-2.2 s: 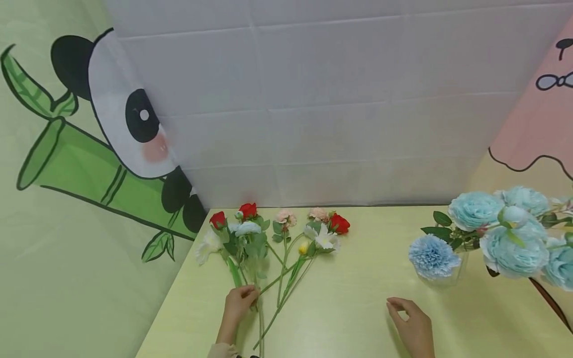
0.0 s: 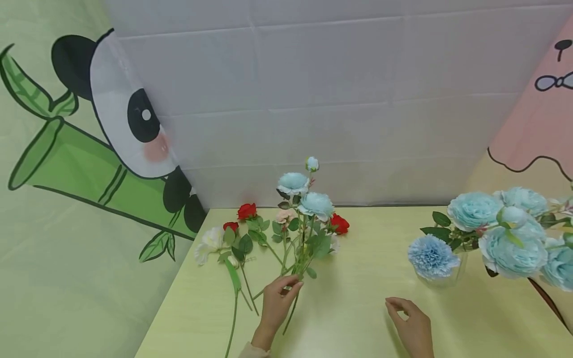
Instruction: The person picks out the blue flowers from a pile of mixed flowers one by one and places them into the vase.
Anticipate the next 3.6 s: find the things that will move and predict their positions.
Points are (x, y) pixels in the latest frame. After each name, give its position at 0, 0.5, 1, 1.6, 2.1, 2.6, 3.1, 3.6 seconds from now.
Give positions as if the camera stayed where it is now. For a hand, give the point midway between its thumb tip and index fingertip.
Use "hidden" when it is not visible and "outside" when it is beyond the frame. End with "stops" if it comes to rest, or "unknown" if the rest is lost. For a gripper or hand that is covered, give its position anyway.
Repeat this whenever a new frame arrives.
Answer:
light blue peony stem with two blooms and a bud: (308, 223) (314, 221) (323, 223) (326, 224) (339, 228) (342, 228) (350, 230) (355, 229)
left hand: (294, 280) (303, 278) (310, 282) (313, 284) (320, 290) (324, 292) stops
right hand: (378, 300) (376, 300) (372, 296) (359, 276) (347, 257) (345, 251) (364, 243) (346, 244)

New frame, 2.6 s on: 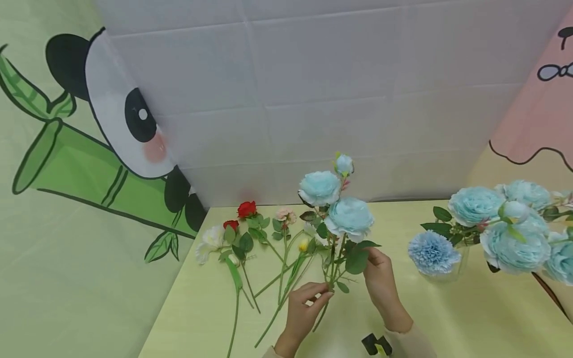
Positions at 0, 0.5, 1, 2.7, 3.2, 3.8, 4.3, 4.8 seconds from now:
light blue peony stem with two blooms and a bud: (341, 225) (350, 227) (355, 226) (373, 245) (366, 244) (363, 239) (379, 232) (395, 225)
left hand: (325, 290) (327, 291) (326, 289) (324, 295) (325, 299) (323, 301) stops
right hand: (345, 248) (363, 240) (346, 241) (384, 248) (377, 243) (380, 237) (398, 233) (410, 231)

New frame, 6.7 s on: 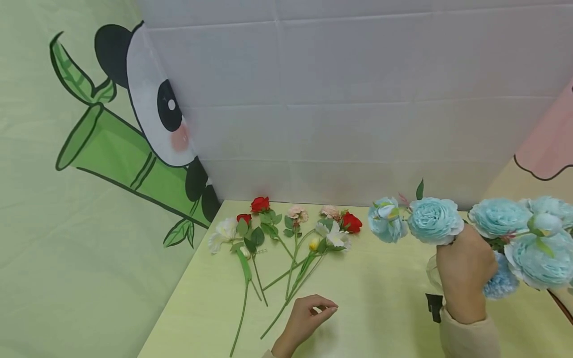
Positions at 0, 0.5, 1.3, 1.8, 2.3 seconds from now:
light blue peony stem with two blooms and a bud: (433, 221) (439, 219) (442, 214) stops

